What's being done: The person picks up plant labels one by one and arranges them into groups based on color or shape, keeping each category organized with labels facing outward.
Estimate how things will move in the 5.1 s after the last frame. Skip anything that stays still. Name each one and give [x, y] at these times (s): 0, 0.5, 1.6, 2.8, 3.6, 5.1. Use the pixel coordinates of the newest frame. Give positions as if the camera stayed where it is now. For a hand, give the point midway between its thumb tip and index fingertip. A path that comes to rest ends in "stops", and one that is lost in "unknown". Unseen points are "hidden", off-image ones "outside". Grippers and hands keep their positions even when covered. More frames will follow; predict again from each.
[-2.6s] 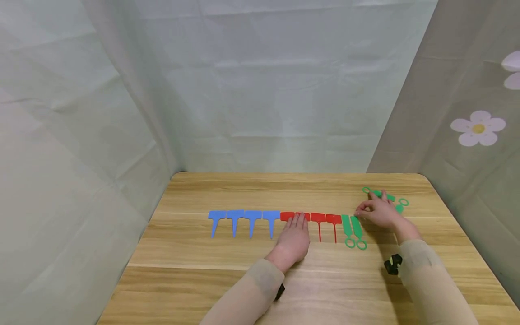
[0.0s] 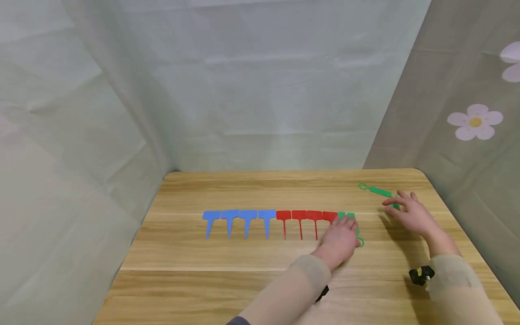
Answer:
right hand: [377, 206] [380, 207] [382, 211] [384, 214] [387, 214] [381, 201]

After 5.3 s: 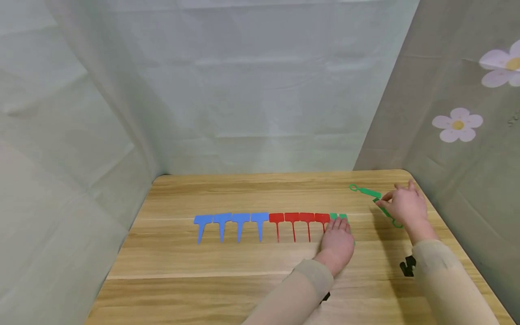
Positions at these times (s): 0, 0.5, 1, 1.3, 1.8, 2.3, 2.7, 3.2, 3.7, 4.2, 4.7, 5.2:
green plant label with ring: [387, 212] [380, 217] [371, 220] [366, 224] [358, 225] [357, 227] stops
right hand: [372, 203] [375, 204] [364, 209] [358, 213] [351, 215] [350, 216] [350, 218] [350, 219] [351, 218] [350, 217] [351, 217] [364, 208]

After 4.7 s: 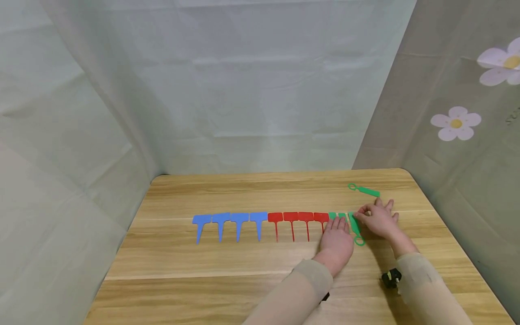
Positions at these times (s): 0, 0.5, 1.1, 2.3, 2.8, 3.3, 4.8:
right hand: [350, 216] [363, 207] [374, 195] stops

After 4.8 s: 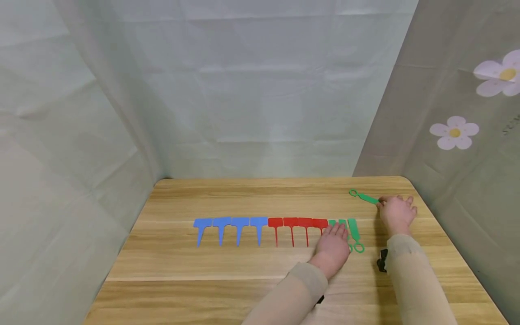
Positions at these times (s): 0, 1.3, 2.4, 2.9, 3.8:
green plant label with ring: [365, 198] [372, 194] [377, 231] [368, 235] [367, 235]
right hand: [372, 202] [376, 205] [367, 215] [358, 220] unknown

